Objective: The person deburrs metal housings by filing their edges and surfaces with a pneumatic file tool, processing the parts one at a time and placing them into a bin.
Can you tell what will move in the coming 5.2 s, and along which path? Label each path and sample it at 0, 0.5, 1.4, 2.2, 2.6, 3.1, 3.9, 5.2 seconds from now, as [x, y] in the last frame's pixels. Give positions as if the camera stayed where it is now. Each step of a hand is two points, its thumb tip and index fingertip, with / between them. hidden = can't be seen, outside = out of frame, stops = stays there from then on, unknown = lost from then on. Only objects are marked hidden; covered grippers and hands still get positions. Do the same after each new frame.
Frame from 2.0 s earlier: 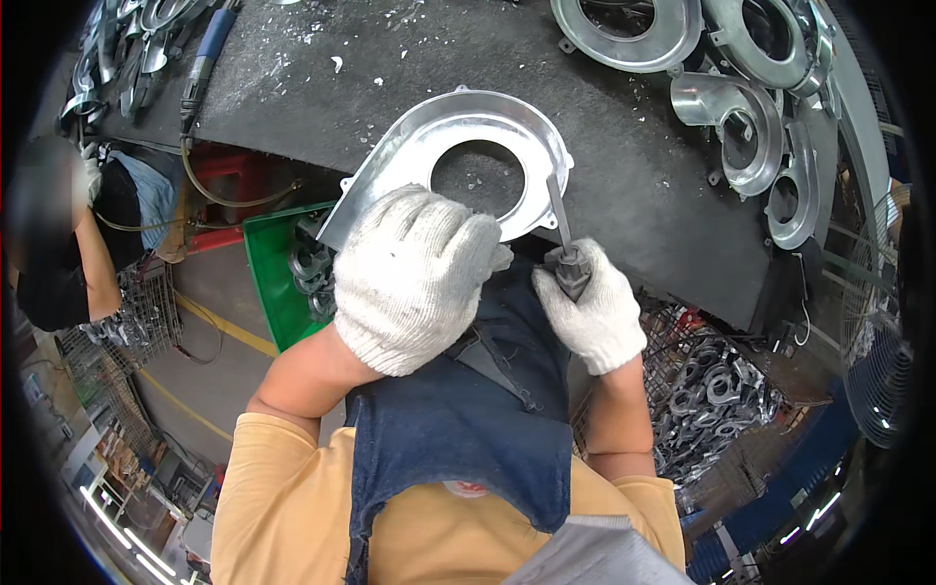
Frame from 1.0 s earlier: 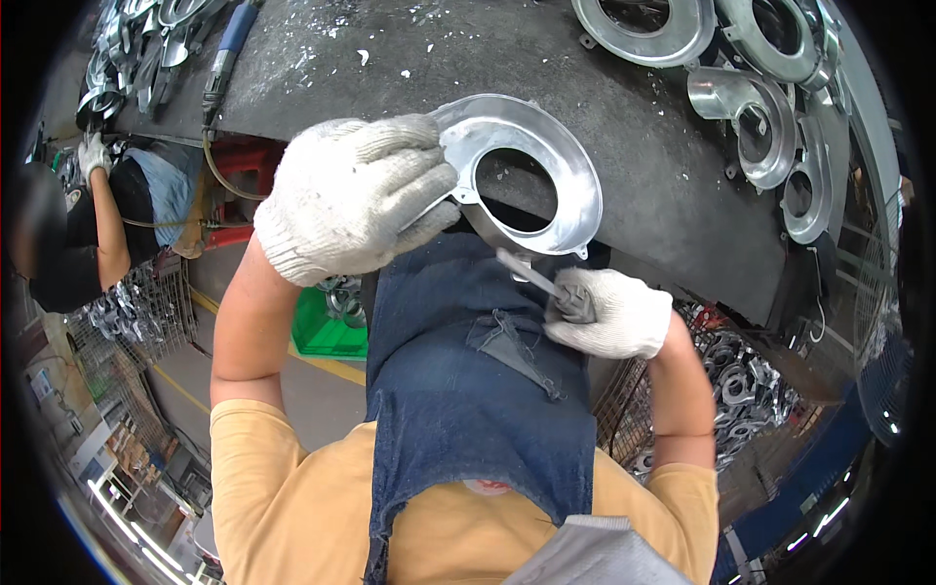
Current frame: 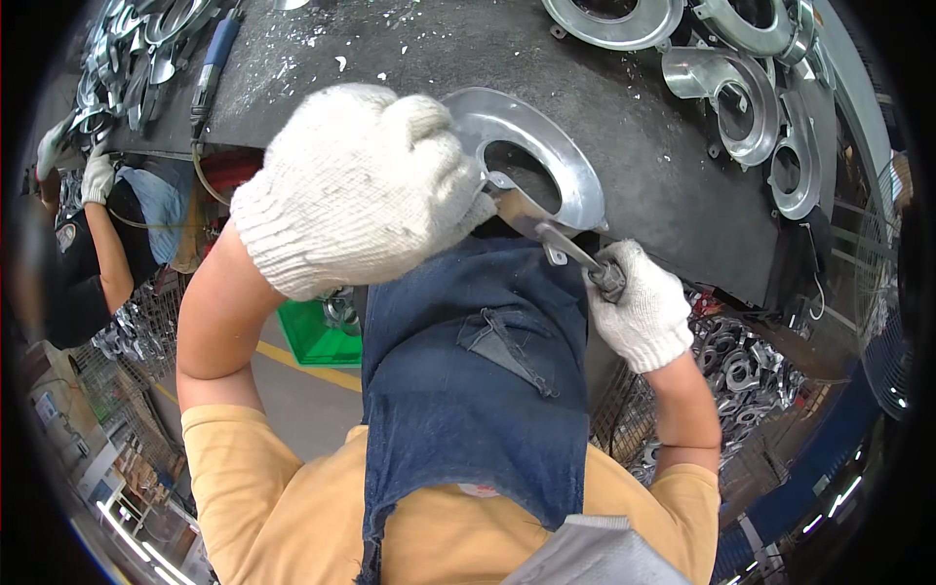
silver metal housing with round opening: [515, 167] [505, 160] [553, 173] [534, 180] [533, 180] [516, 166] [501, 153] hidden
pneumatic file tool: [603, 273] [586, 249] [581, 285] [529, 312] [516, 323] [519, 344] [505, 240] [672, 177]
left hand: [452, 207]/[453, 165] [445, 190]/[436, 161] [542, 282]/[535, 232] [481, 272]/[494, 224] [481, 268]/[490, 219] [454, 238]/[458, 202] [425, 204]/[429, 185] [419, 347]/[437, 345]
right hand: [593, 275]/[604, 261] [549, 253]/[569, 242] [551, 283]/[573, 261] [501, 347]/[503, 325] [494, 341]/[504, 317] [505, 376]/[508, 345] [482, 269]/[481, 267] [644, 211]/[656, 163]

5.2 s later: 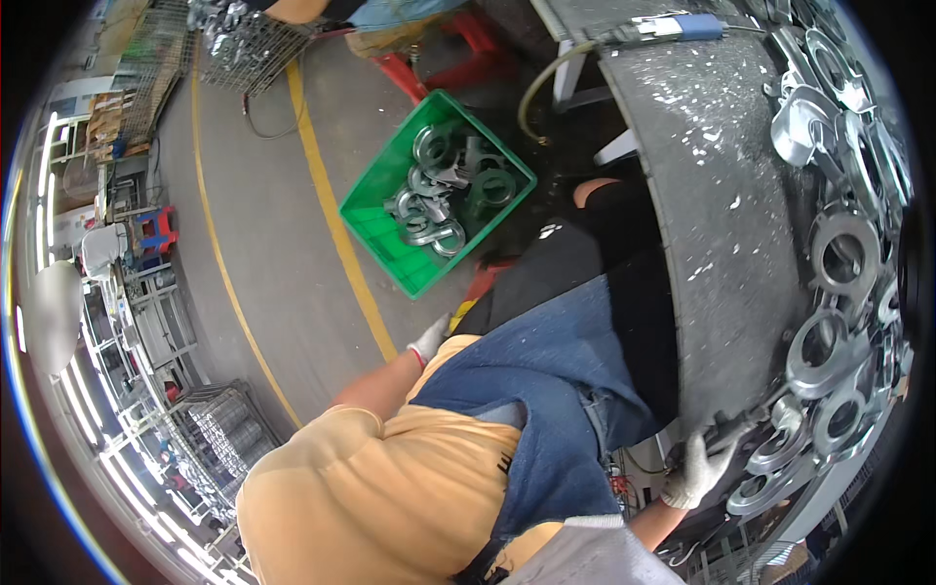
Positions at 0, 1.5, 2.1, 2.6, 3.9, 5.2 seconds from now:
pneumatic file tool: [720, 436] [702, 409] [687, 446] [673, 457] [680, 428] [732, 379]
silver metal housing with round opening: hidden [741, 308] [742, 328] [744, 330] [740, 339] [741, 343]
left hand: [446, 307]/[454, 317] [741, 242]/[745, 264] [716, 296]/[756, 295] [717, 294]/[758, 298] [723, 287]/[747, 272] [712, 316]/[741, 280]
right hand: [692, 434]/[721, 417] [668, 417]/[715, 407] [664, 480]/[684, 451] [652, 482]/[678, 453] [661, 462]/[685, 429] [707, 430]/[732, 400]

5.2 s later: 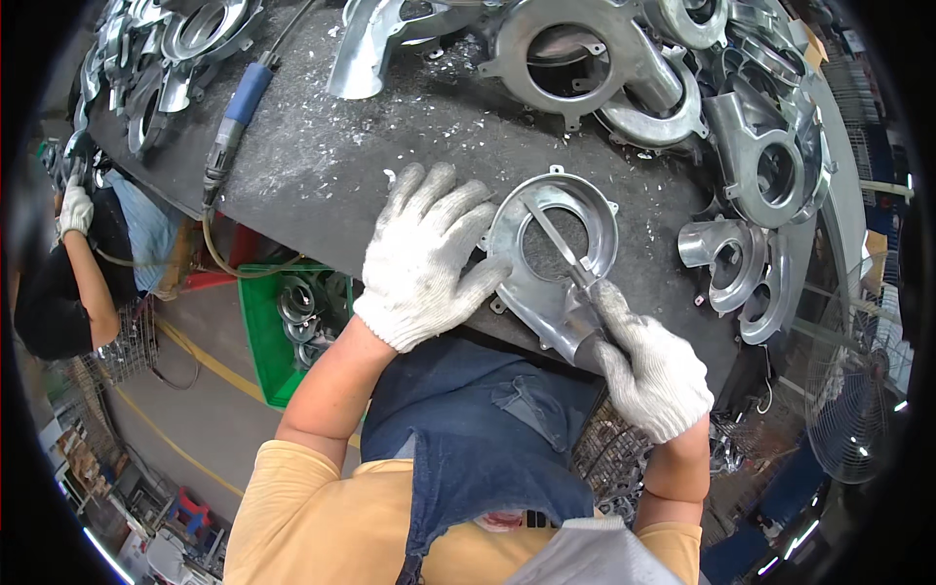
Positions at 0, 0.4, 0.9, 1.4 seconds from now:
pneumatic file tool: [588, 285] [606, 274] [632, 308] [638, 314]
left hand: [497, 268]/[489, 211] [496, 268]/[488, 212] [503, 289]/[484, 244] [509, 321]/[482, 268]
right hand: [608, 350]/[609, 301] [623, 336]/[622, 286] [641, 366]/[649, 306] [650, 365]/[655, 302]

